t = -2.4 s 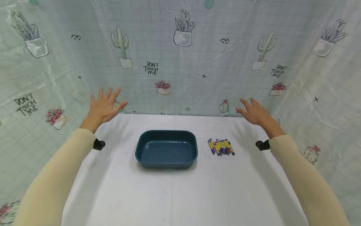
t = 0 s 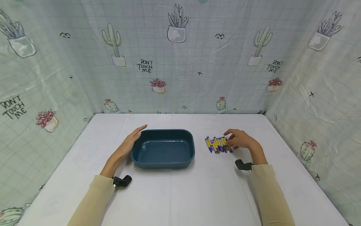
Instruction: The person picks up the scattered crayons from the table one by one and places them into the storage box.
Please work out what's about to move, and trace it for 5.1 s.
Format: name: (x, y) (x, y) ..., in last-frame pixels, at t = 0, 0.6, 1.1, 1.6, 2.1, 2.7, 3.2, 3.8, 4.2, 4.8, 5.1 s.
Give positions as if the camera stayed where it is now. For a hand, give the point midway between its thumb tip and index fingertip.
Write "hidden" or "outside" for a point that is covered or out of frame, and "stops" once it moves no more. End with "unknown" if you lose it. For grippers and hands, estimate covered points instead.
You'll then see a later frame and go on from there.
blue crayon with yellow wrapper: (226, 143) (226, 143) (226, 143) (226, 143) (227, 143) (226, 141) (224, 139) (219, 138) (214, 137) (203, 132) (198, 131)
right hand: (224, 140) (226, 143) (226, 143) (226, 143) (225, 141) (224, 137) (221, 135) (216, 135) (211, 135) (200, 131) (194, 129)

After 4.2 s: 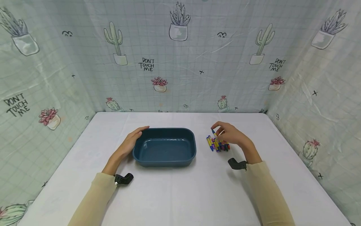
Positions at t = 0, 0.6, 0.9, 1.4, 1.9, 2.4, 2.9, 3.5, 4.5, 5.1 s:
blue crayon with yellow wrapper: (215, 136) (205, 131) (199, 130) (188, 128) (175, 132) (164, 139) (159, 143) (157, 148) (155, 149) (156, 152)
right hand: (213, 134) (202, 130) (195, 128) (184, 126) (171, 131) (160, 138) (154, 142) (152, 147) (150, 150) (151, 153)

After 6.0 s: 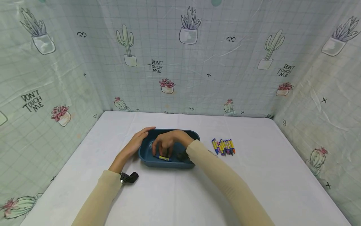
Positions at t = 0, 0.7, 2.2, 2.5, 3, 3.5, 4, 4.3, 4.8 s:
right hand: (157, 156) (161, 148) (217, 133) (225, 136) (231, 141) stops

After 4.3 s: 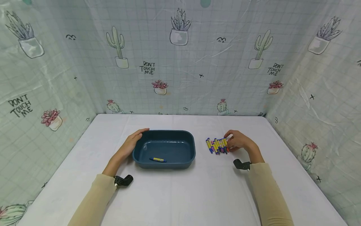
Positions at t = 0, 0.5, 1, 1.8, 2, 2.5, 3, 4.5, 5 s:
red-orange crayon with yellow wrapper: (226, 146) (226, 146) (226, 144) (226, 144) (226, 143) (225, 142) (225, 142) (224, 141) (222, 140)

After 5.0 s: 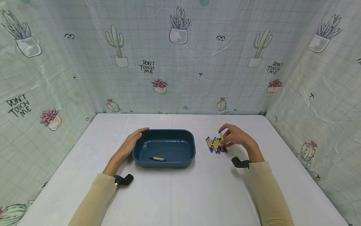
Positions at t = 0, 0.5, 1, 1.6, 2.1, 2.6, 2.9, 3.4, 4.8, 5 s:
red-orange crayon with yellow wrapper: (222, 139) (218, 138) (210, 133) (195, 129) (184, 131) (173, 136) (168, 141) (161, 147) (160, 153) (159, 154)
right hand: (220, 136) (216, 136) (207, 131) (192, 127) (181, 130) (170, 135) (163, 139) (157, 146) (154, 153) (155, 154)

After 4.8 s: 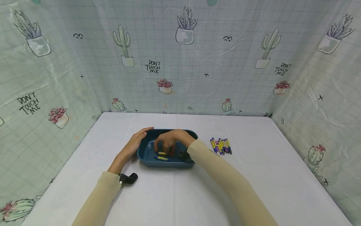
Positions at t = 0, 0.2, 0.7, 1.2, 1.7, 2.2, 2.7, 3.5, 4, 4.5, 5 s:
right hand: (159, 153) (159, 154) (160, 154) (160, 154) (164, 146) (174, 136) (189, 131) (223, 134) (227, 141) stops

